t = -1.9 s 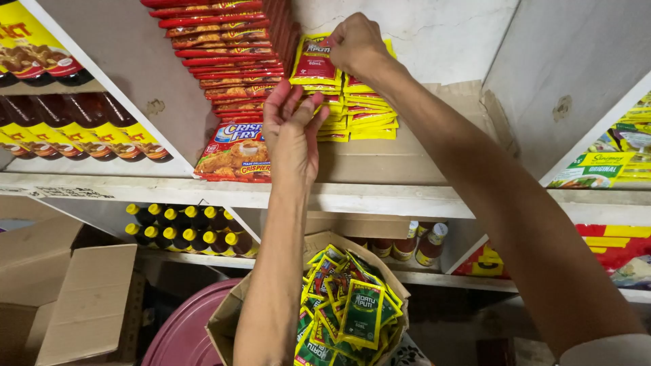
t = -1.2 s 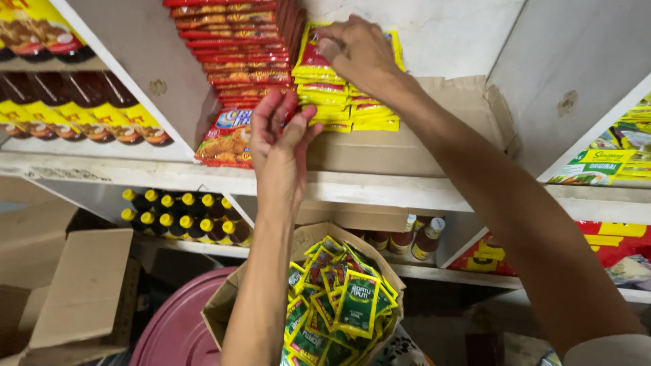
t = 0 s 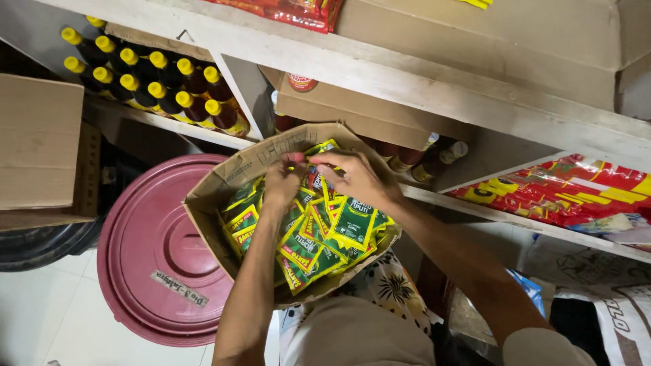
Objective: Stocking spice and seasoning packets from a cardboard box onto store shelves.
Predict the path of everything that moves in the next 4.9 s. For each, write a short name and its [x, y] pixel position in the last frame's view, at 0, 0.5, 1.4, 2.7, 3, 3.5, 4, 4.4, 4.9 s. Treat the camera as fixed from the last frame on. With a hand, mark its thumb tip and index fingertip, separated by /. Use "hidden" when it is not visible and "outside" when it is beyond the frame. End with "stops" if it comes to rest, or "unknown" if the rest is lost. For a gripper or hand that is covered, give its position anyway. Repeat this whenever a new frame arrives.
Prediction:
red and yellow Datu Puti sachet: hidden hidden [323, 173] [303, 160] [305, 164] [309, 167] [321, 175] [323, 161] [326, 160]
left hand: [304, 164]/[304, 159] [314, 183]/[302, 173] [324, 191]/[318, 178] [276, 154]/[286, 149] [280, 157]/[290, 153] [286, 162]/[294, 159] [301, 166]/[307, 158] [316, 170]/[312, 152] [328, 189]/[321, 155]
right hand: [318, 171]/[312, 158] [321, 184]/[312, 155] [326, 174]/[324, 158] [323, 157]/[320, 152] [327, 156]/[327, 157] [327, 164]/[325, 155] [341, 186]/[323, 171] [340, 179]/[331, 158] [342, 180]/[333, 155]

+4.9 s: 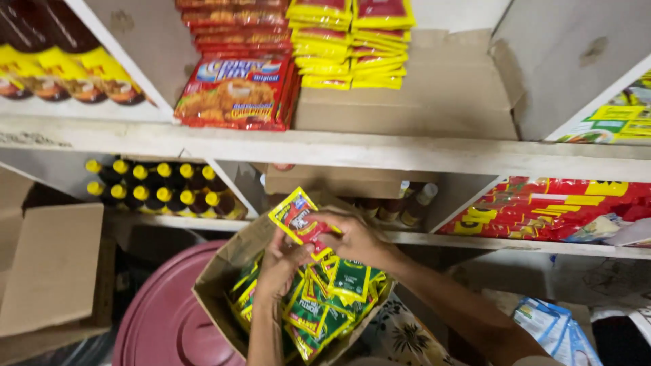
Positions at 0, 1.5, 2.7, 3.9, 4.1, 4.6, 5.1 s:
red and yellow Datu Puti sachet: [303, 222] outside outside outside outside outside hidden
left hand: [311, 247]/[300, 218] [350, 76]/[344, 9] [360, 92]/[354, 30] [344, 94]/[338, 31] [336, 92]/[330, 31] [296, 145]/[301, 117] [249, 220]/[244, 204]
right hand: [319, 237]/[306, 217] outside outside outside outside outside [324, 162]/[318, 138]

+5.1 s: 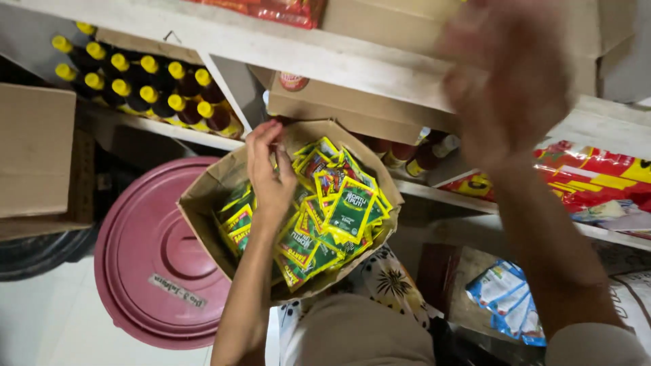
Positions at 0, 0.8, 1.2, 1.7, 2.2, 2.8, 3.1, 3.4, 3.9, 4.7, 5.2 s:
red and yellow Datu Puti sachet: [330, 185] [330, 185] [328, 174] [311, 158] [305, 156] [304, 154] [310, 148] [312, 149] [319, 145] [328, 139] [318, 147]
left hand: [278, 147]/[277, 126] [301, 174]/[306, 167] [325, 176]/[323, 175] [295, 144]/[298, 140] [287, 139]/[288, 141] [296, 154]/[292, 135] [301, 159]/[298, 133] [309, 172]/[299, 123] [306, 171]/[304, 133] [298, 167]/[297, 152] [289, 155]/[288, 146]
right hand: [415, 91]/[413, 55] [343, 164]/[321, 151] [349, 174]/[336, 162] [350, 179]/[349, 164] [330, 167]/[324, 138] [330, 157]/[328, 144] [326, 156]/[324, 148] [324, 158]/[320, 143] [325, 160]/[324, 132] [327, 155]/[329, 127] [320, 162]/[324, 146]

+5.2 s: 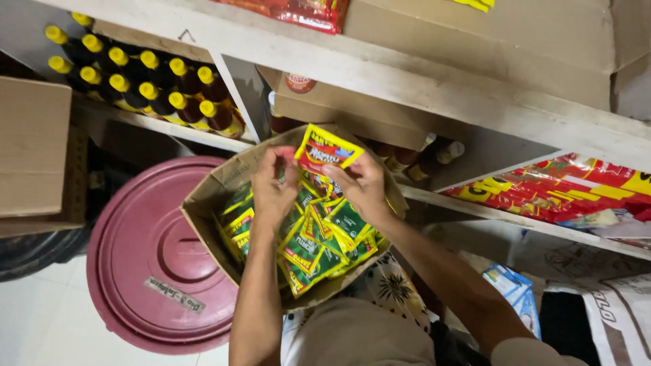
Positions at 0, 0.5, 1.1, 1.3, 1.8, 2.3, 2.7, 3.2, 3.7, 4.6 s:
red and yellow Datu Puti sachet: [325, 155] [329, 164] [421, 52] outside outside outside outside outside hidden hidden
red and yellow Datu Puti sachet: hidden hidden [402, 184] [402, 184] [402, 184] [402, 184] [402, 184] [402, 184] [363, 175] [330, 167]
left hand: [294, 162]/[293, 153] [290, 169]/[281, 161] [348, 104]/[341, 97] outside outside outside outside outside [307, 140]/[306, 126] [320, 158]/[321, 159]
right hand: [325, 169]/[330, 153] [327, 174]/[323, 150] [455, 49]/[437, 12] outside outside outside outside outside [368, 155]/[375, 142] [346, 177]/[342, 159]

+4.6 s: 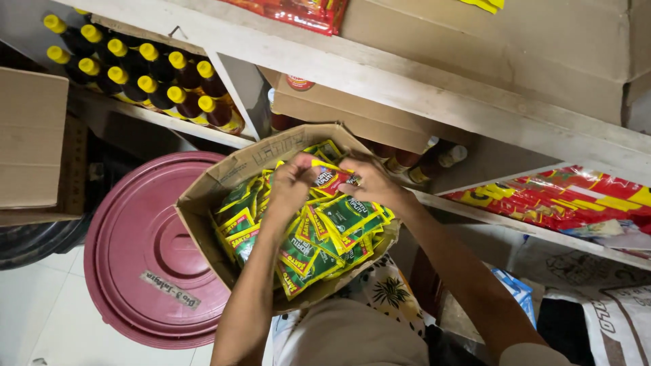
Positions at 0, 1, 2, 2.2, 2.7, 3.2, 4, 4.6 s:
red and yellow Datu Puti sachet: [328, 178] [321, 163] [316, 167] [315, 168] [321, 175] [326, 172] [331, 178] [397, 135]
left hand: [318, 169]/[319, 171] [283, 150]/[286, 143] [279, 152]/[280, 149] [280, 152]/[280, 151] [296, 160]/[295, 158] [313, 174]/[310, 162] [322, 183]/[321, 168] [323, 201]/[327, 167]
right hand: [343, 189]/[340, 170] [360, 161]/[361, 154] [364, 161]/[356, 162] [362, 166]/[354, 167] [349, 179]/[351, 157] [338, 186]/[335, 167] [336, 196]/[336, 170] [400, 166]/[410, 128]

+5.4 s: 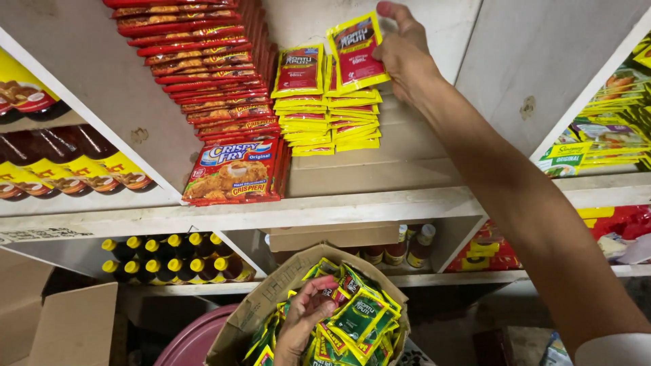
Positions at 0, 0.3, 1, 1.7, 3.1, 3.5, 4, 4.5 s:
red and yellow Datu Puti sachet: [358, 53] [339, 85] [296, 198] [307, 210] [295, 208] [305, 201] [321, 157] [352, 61]
left hand: [333, 303]/[331, 280] [319, 295]/[318, 257] [293, 218]/[280, 191] [306, 228]/[297, 205] [280, 219]/[281, 197] [312, 216]/[290, 188] [327, 201]/[293, 162] [324, 151]/[301, 127]
right hand: [374, 48]/[379, 6] [369, 95]/[360, 43] [360, 163]/[358, 175] [327, 191]/[336, 205] [315, 217]/[299, 196] [327, 195]/[310, 167] [340, 167]/[324, 133] [364, 53]/[370, 45]

